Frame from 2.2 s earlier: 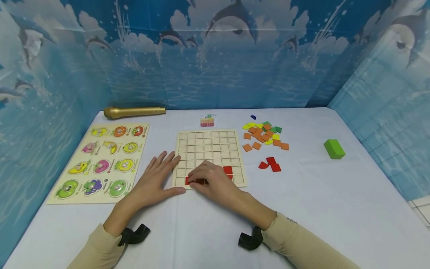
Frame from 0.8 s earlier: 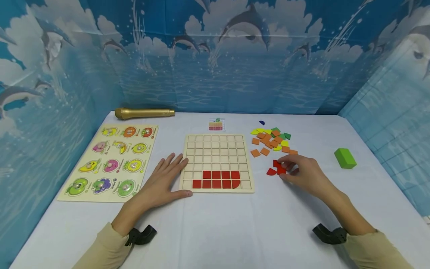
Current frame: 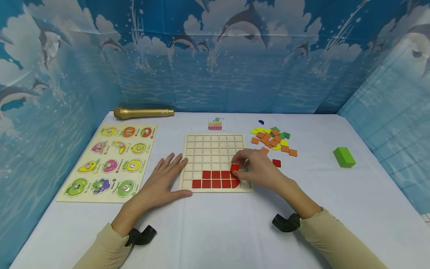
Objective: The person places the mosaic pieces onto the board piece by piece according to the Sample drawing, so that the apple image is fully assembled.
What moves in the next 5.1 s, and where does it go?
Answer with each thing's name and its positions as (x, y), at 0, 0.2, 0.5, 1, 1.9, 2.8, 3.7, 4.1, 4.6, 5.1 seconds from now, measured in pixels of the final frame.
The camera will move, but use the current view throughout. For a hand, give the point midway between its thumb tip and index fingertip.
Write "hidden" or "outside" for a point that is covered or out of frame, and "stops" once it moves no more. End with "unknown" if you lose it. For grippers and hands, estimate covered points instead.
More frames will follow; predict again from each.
red square tile: (235, 168) (217, 167) (204, 169) (197, 174) stops
red square tile: (277, 163) (277, 163) (277, 163) (277, 163) (277, 163) (277, 162) (242, 159) (215, 163) (190, 173) (187, 174)
right hand: (240, 169) (222, 169) (209, 170) (202, 174) (226, 168) (283, 162) (247, 161) (220, 165) (195, 173) (195, 176)

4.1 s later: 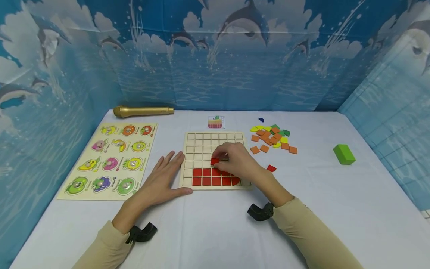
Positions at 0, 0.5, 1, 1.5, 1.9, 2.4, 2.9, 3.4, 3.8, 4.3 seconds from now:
red square tile: (215, 161) (190, 171) stops
red quarter-circle tile: (271, 168) (271, 168) (271, 168) (271, 168) (271, 168) (271, 167) (270, 168) (270, 169) (264, 169) (232, 165)
right hand: (220, 163) (196, 171) (195, 174) (218, 166) (250, 164) (271, 168) (273, 171) (274, 172) (270, 171) (239, 165)

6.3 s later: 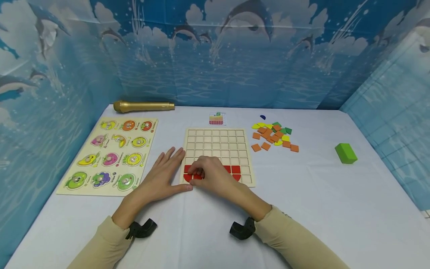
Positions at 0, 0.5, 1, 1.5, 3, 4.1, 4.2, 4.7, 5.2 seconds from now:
orange square tile: (256, 147) (256, 147) (256, 147) (256, 147) (235, 161) stops
orange square tile: (256, 136) (256, 136) (256, 136) (256, 136) hidden (252, 137) (251, 137) (252, 140) (243, 145)
right hand: (196, 178) (212, 159) (254, 142) (262, 148) (249, 142) (260, 137) (259, 137) (258, 140) (247, 145)

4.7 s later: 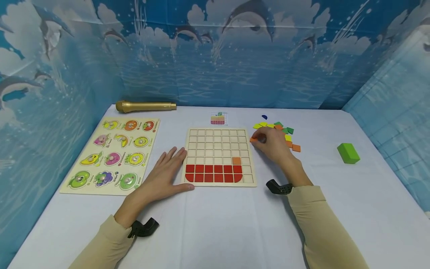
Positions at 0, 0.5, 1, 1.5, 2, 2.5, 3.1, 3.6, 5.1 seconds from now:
orange square tile: (253, 140) (244, 145) (229, 158) stops
orange square tile: hidden hidden (277, 138) (277, 138) (277, 138) (277, 137) (273, 139) (269, 139) (218, 161)
right hand: (259, 140) (249, 145) (233, 159) (233, 161) (258, 137) (281, 136) (278, 138) (271, 138) (221, 161)

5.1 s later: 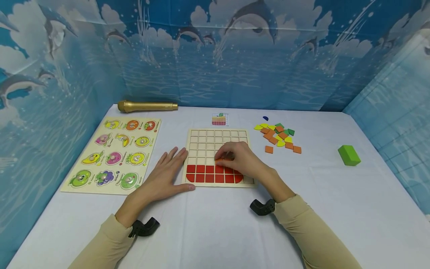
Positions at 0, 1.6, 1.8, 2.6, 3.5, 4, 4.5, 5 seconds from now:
orange square tile: (269, 149) (269, 150) (269, 149) (233, 153) (215, 160) (210, 161) stops
right hand: (222, 162) (277, 148) (276, 149) (240, 153) (221, 161) (217, 162) (217, 162) (238, 144)

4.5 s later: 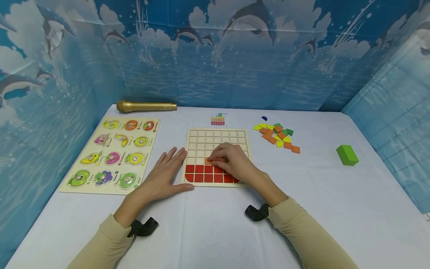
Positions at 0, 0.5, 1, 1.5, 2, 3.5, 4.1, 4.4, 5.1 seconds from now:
orange square tile: (282, 135) (282, 135) (282, 136) (282, 136) (278, 135) (209, 161) (200, 161) stops
right hand: (216, 162) (237, 145) (277, 129) (288, 133) (283, 133) (214, 161) (207, 164) stops

